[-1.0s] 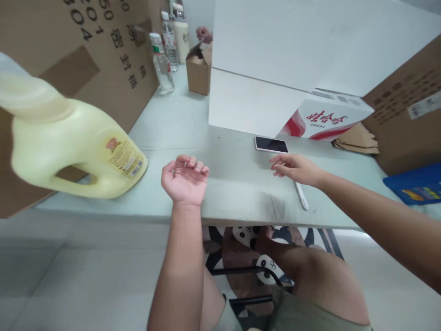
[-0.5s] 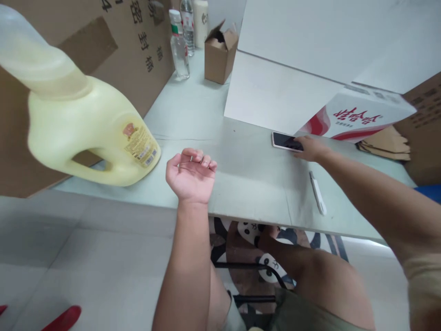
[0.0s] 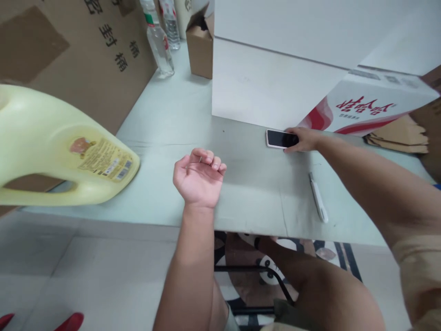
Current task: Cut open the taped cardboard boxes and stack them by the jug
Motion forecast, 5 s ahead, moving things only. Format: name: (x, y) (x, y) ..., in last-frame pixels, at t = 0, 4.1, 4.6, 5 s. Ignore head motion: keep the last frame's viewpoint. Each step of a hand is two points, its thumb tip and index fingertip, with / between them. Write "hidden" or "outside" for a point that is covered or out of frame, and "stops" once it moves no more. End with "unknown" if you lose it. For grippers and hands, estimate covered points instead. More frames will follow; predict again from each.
smartphone with pale pink case: (283, 139) (286, 147) (286, 146) (283, 143)
left hand: (186, 151)/(200, 159) (190, 152)/(205, 162) (184, 154)/(201, 165) (175, 156)/(192, 166)
right hand: (284, 151)/(283, 135) (283, 150)/(291, 149) (280, 157)/(289, 149) unknown

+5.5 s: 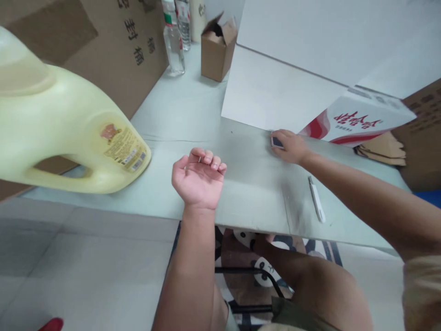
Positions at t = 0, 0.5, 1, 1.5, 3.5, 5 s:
small taped brown cardboard box: (217, 52) (217, 52) (217, 52) (217, 52) (270, 193) (268, 193)
left hand: (187, 152)/(199, 158) (170, 156)/(180, 145) (165, 159)/(184, 151) (157, 151)/(166, 148) (268, 159)/(270, 160) (309, 194)/(299, 188)
right hand: (272, 148)/(267, 138) (168, 186)/(157, 175) (195, 139)/(196, 133) (208, 108)/(207, 91) unknown

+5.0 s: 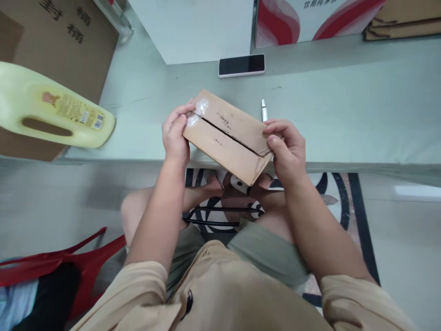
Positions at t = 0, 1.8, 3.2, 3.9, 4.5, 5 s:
small taped brown cardboard box: (229, 136) (225, 139) (224, 139) (222, 140) stops

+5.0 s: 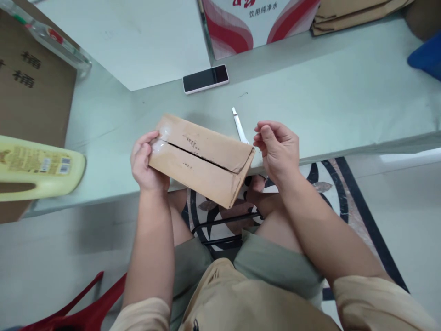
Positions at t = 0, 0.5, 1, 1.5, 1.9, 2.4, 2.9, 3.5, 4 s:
right hand: (261, 124)/(257, 126) (261, 121)/(264, 123) (261, 118)/(260, 124) (275, 109)/(263, 133) (274, 111)/(265, 128) (262, 121)/(261, 123) (261, 122)/(264, 128) (267, 127)/(278, 143) (269, 121)/(272, 126)

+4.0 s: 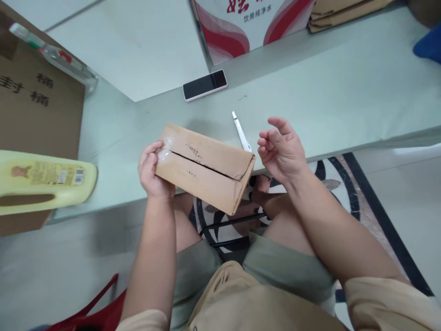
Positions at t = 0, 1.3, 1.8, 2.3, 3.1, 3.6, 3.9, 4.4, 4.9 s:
small taped brown cardboard box: (205, 169) (166, 194) (181, 183) (172, 163) (167, 158) (164, 154) (144, 148) (159, 139) (168, 135)
left hand: (152, 152)/(159, 146) (136, 137)/(142, 135) (127, 137)/(138, 151) (138, 143)/(134, 135) unknown
right hand: (268, 126)/(272, 129) (196, 159)/(199, 162) (184, 150)/(184, 142) (188, 144)/(193, 139) (203, 175)/(195, 153) (201, 167)/(196, 149) (194, 154)/(189, 157) (204, 148)/(195, 136) (193, 165)/(190, 157)

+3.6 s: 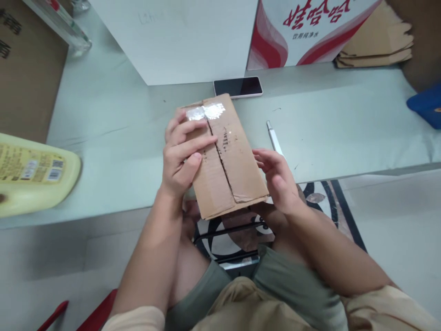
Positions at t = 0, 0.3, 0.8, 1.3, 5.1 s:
small taped brown cardboard box: (225, 156) (186, 144) (216, 137) (239, 135) (216, 148)
right hand: (274, 177)/(254, 155) (253, 159)/(229, 161) (274, 156)/(249, 140) (270, 174)/(255, 163) (266, 158)/(248, 137)

